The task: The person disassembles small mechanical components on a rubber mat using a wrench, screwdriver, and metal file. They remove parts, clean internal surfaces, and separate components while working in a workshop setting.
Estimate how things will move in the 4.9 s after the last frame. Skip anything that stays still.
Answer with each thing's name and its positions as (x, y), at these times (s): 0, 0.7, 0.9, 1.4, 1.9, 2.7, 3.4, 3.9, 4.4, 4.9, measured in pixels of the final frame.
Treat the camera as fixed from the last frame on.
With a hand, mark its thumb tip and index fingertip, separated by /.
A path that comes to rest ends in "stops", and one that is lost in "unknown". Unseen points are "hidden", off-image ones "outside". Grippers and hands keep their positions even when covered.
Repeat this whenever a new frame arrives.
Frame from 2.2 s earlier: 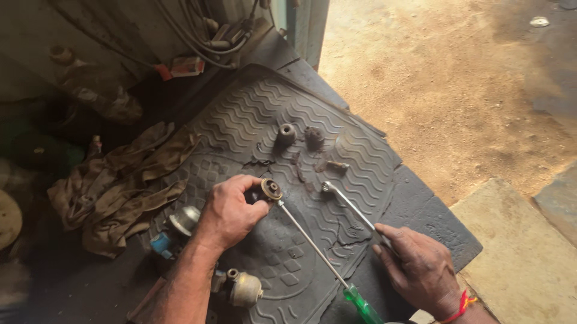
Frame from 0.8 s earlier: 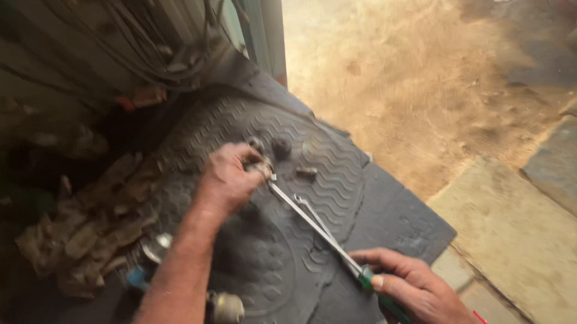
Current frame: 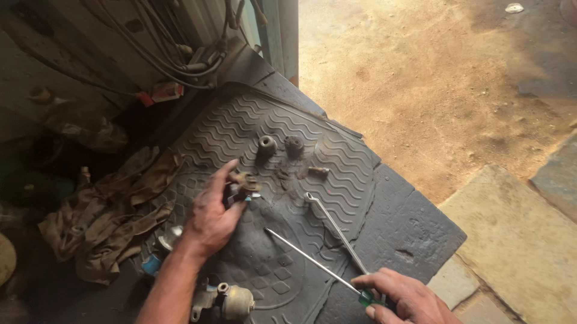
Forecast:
open filter housing with brass rim: (245, 185) (237, 200) (235, 199) (218, 193) (223, 190) (222, 201) stops
green-handled screwdriver: (338, 278) (336, 280) (330, 270) (281, 284) stops
silver ring wrench: (343, 238) (343, 238) (343, 238) (343, 238) (333, 226) (331, 228) (329, 227) (334, 224) (309, 270) (309, 270)
flat metal blade: hidden hidden hidden hidden hidden outside outside (253, 306) (309, 264) (374, 215)
left hand: (243, 204)/(233, 161) (247, 210)/(234, 197) (247, 208)/(234, 197) (231, 197)/(220, 190) (236, 198)/(223, 190) (124, 263)/(113, 253) outside unknown
right hand: (371, 308)/(356, 281) (368, 317)/(352, 284) (353, 303)/(345, 269) (330, 307)/(306, 282) (343, 257)/(332, 235) (342, 245)/(338, 226) (342, 242)/(339, 222) (343, 246)/(335, 225) (336, 297)/(321, 275) (383, 214)/(381, 212)

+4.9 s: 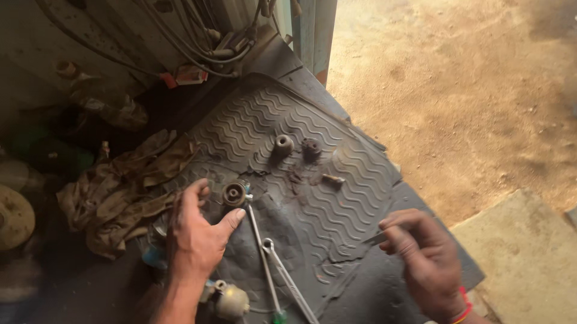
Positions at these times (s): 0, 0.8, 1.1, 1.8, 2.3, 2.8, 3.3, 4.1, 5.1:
open filter housing with brass rim: (234, 195) (329, 210) (326, 210) (321, 197) (321, 197) (324, 194) (322, 191) (322, 189) (325, 195)
flat metal blade: (380, 238) (398, 224) (390, 189) (358, 190) (333, 192) (336, 192) (342, 191) (337, 198) (344, 187)
left hand: (240, 211)/(206, 184) (328, 218)/(326, 203) (329, 217)/(327, 196) (321, 206)/(316, 183) (322, 205)/(318, 184) (324, 203)/(318, 184) (324, 202)/(317, 184) (326, 201)/(318, 185) (326, 204)/(319, 189)
right hand: (390, 234)/(388, 233) (390, 231)/(393, 218) (382, 200)/(379, 185) (348, 191)/(345, 183) (344, 205)/(343, 198) (349, 202)/(347, 196) (352, 205)/(354, 201) (342, 213)/(347, 207) (345, 191)/(347, 180)

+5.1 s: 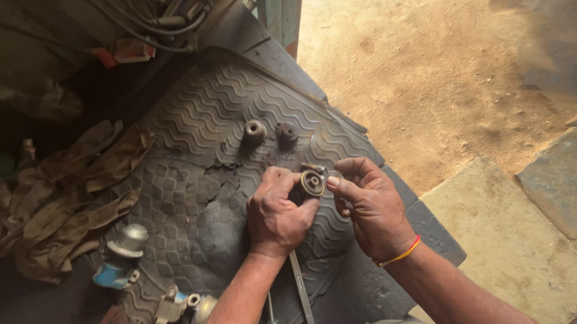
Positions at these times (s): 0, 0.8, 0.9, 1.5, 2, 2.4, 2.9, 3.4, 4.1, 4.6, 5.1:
open filter housing with brass rim: (311, 184) (309, 192) (309, 192) (309, 192) (310, 195) (310, 196) (311, 203) (306, 193) (306, 184) (308, 184) (303, 182)
flat metal blade: (334, 178) (327, 185) (327, 185) (326, 181) (325, 186) (320, 182) (318, 185) (325, 184) (338, 213) (337, 214) (330, 217)
left hand: (314, 196)/(306, 180) (313, 198)/(309, 180) (313, 198)/(309, 180) (314, 198)/(310, 181) (313, 201)/(311, 182) (314, 200)/(311, 183) (313, 208)/(312, 188) (313, 199)/(307, 181) (315, 195)/(300, 185) stops
right hand: (334, 180)/(335, 168) (330, 181)/(326, 177) (330, 180)/(326, 178) (328, 178)/(322, 180) (327, 179)/(322, 181) (325, 179)/(328, 175) (320, 183)/(322, 189) (333, 180)/(331, 177) (329, 197)/(328, 200) (326, 195)/(328, 202) (322, 194)/(323, 198)

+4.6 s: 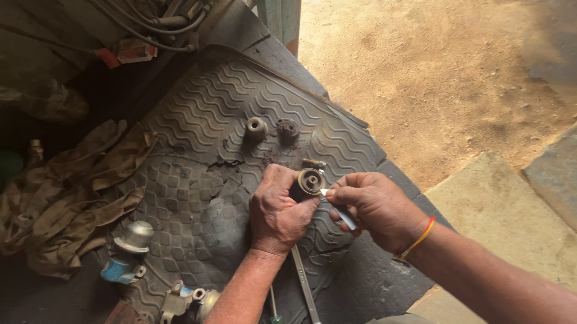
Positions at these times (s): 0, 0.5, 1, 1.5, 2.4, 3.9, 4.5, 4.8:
flat metal blade: (340, 212) (333, 214) (340, 208) (338, 214) (327, 211) hidden (336, 110) (345, 135)
right hand: (329, 193)/(331, 199) (324, 192)/(326, 196) (326, 192)/(329, 197) (325, 191)/(328, 195) (321, 188)/(319, 192) (321, 192)/(321, 186) (328, 131)/(333, 133) (243, 187)/(241, 180)

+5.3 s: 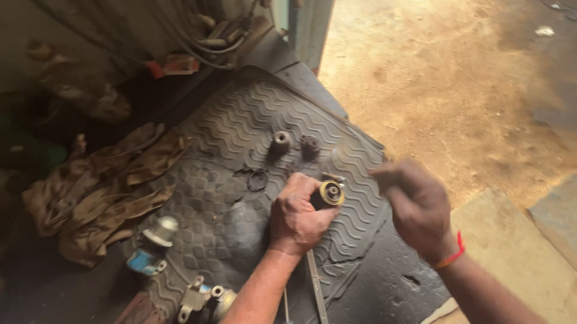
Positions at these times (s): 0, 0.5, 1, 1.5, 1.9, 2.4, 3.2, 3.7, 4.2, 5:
open filter housing with brass rim: (330, 193) (322, 193) (298, 187) (316, 213) (315, 215) (315, 224) (321, 228) (260, 159) (246, 154) (246, 154)
flat metal blade: (377, 176) (384, 203) (353, 220) (349, 228) (347, 234) hidden hidden (357, 231) (357, 227) (353, 233)
left hand: (338, 198)/(326, 189) (336, 204)/(331, 190) (331, 197)/(324, 186) (347, 231)/(340, 217) (343, 241)/(337, 225) (329, 252)/(323, 232) (328, 252)/(327, 234) (251, 174)/(259, 159) (204, 164)/(194, 135) (210, 283)/(182, 237)
right hand: (388, 185)/(371, 174) (381, 214)/(391, 181) (366, 237)/(356, 217) (348, 204)/(346, 218) (347, 210)/(344, 223) (340, 227)/(330, 233) (346, 232)/(339, 234) (371, 234)/(372, 223) (371, 234)/(372, 221) (366, 237)/(367, 226)

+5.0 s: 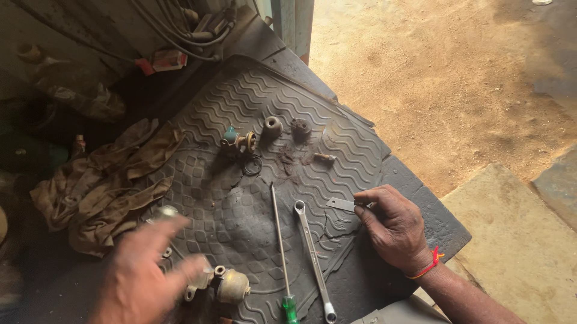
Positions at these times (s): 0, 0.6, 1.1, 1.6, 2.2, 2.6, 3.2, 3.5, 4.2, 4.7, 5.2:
fuel filter with yellowish metal dome: (225, 283) (225, 243) (275, 193) (277, 182) (279, 183) (274, 186) (265, 199) (261, 201) (262, 203) (268, 203) (269, 202)
left hand: (205, 261)/(177, 218) (240, 259)/(226, 223) (246, 173)/(275, 165) (280, 175)/(281, 168) (291, 178)/(281, 170) (289, 181)/(276, 174) (269, 198)/(267, 185) (267, 205)/(263, 187) (268, 210)/(263, 190) (272, 212)/(268, 190) (273, 208)/(270, 188)
right hand: (357, 209)/(357, 198) (359, 209)/(359, 198) (364, 201)/(360, 190) (306, 199)/(311, 187) (302, 193)/(305, 184) (298, 192)/(302, 186) (290, 204)/(293, 195) (285, 206)/(289, 197) (279, 204)/(295, 202) (285, 207)/(308, 208) (287, 216)/(301, 205)

